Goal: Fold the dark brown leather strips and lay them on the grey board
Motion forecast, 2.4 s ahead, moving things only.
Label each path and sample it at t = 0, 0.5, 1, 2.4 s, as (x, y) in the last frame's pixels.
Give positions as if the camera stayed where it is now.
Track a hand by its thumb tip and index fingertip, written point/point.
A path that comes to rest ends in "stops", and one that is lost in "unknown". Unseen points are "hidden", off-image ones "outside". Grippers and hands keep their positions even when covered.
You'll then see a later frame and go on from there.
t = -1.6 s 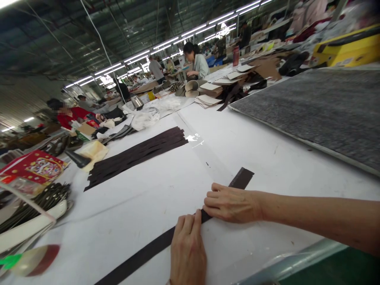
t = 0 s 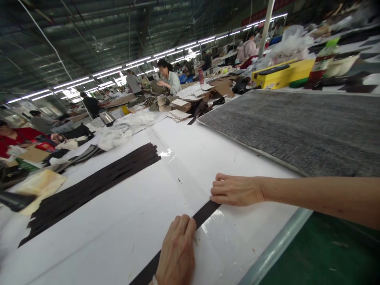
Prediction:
dark brown leather strip: (159, 259) (162, 256) (163, 253) (153, 265)
left hand: (183, 235)/(197, 224) (188, 228)/(206, 205) (195, 218)/(214, 197) (194, 243)/(198, 222)
right hand: (219, 200)/(220, 202) (224, 196)/(224, 198) (237, 188)/(229, 189) (210, 250)/(189, 226)

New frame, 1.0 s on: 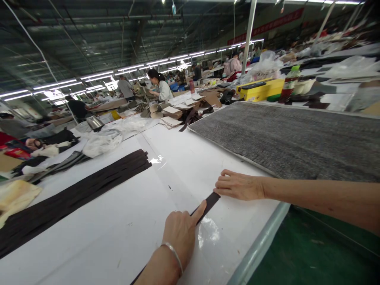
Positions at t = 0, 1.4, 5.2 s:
dark brown leather strip: (151, 264) (140, 278) (79, 260)
left hand: (185, 225)/(202, 202) (183, 250)/(187, 228) outside
right hand: (223, 192)/(216, 193) (198, 255)/(178, 233) unknown

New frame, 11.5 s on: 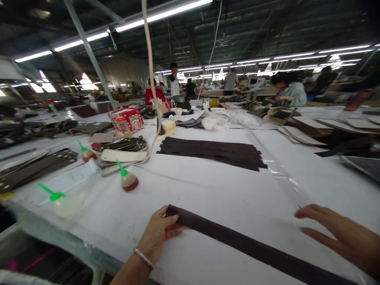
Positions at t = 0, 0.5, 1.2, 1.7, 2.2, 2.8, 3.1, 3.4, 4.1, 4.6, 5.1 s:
dark brown leather strip: (252, 247) (221, 233) (217, 228) (218, 228) (218, 228) (215, 224) (213, 222) (211, 221) (220, 225) (233, 230) (240, 231)
left hand: (180, 215)/(177, 211) (163, 218)/(162, 210) (162, 228)/(169, 217) (161, 230)/(168, 216) (161, 230)/(167, 216) (159, 231)/(166, 217) (157, 229)/(164, 217) (155, 228)/(162, 217) (165, 210)/(172, 209) (163, 219)/(176, 212) (163, 222)/(179, 214)
right hand: (275, 225)/(270, 215) (181, 216)/(174, 214) (180, 212)/(171, 212) (179, 213)/(169, 213) (178, 219)/(171, 216) (180, 217)/(169, 212) (181, 216)/(167, 211) (181, 217)/(166, 211) (183, 215)/(173, 208) (184, 216)/(182, 220) (191, 221)/(190, 223)

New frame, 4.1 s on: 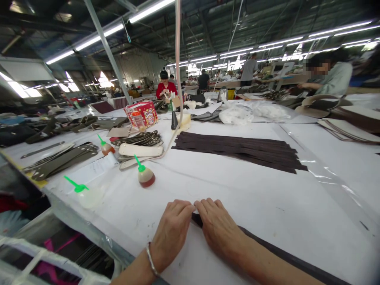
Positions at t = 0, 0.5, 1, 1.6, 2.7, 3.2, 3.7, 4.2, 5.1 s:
dark brown leather strip: (258, 241) (275, 248) (285, 251) (299, 258) (338, 276) outside outside outside (345, 284)
left hand: (188, 214)/(196, 213) (185, 222)/(200, 216) (186, 225)/(203, 218) (195, 224)/(211, 220) (200, 229)/(226, 225) (239, 247)/(260, 239) (239, 248)/(275, 243) (240, 252)/(277, 254) (234, 253)/(265, 245)
right hand: (208, 220)/(196, 211) (208, 221)/(206, 225) (218, 228)/(216, 230) (230, 233)/(227, 236) (271, 247)/(268, 255) (281, 254)/(282, 262) (312, 266)/(308, 270) (316, 263)/(300, 266) (324, 272)/(306, 269)

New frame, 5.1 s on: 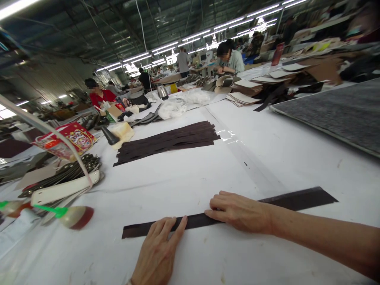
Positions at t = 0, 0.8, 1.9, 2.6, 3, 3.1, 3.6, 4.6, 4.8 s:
dark brown leather strip: (229, 213) (223, 217) (223, 218) (225, 218) (235, 217) (234, 216) (246, 217) (258, 214) (258, 214)
left hand: (167, 239)/(186, 217) (177, 229)/(199, 215) (226, 225)/(240, 210) (230, 220)/(250, 210) (273, 220)/(288, 210) (275, 220)/(288, 210) (277, 215)/(299, 205) (288, 217)/(325, 210) (290, 219)/(329, 212)
right hand: (217, 213)/(211, 217) (240, 212)/(230, 213) (265, 212)/(263, 214) (298, 209)/(298, 214) (304, 211)/(307, 216) (305, 211)/(308, 215) (334, 209)/(333, 214) (351, 203)/(340, 207) (354, 201)/(347, 206)

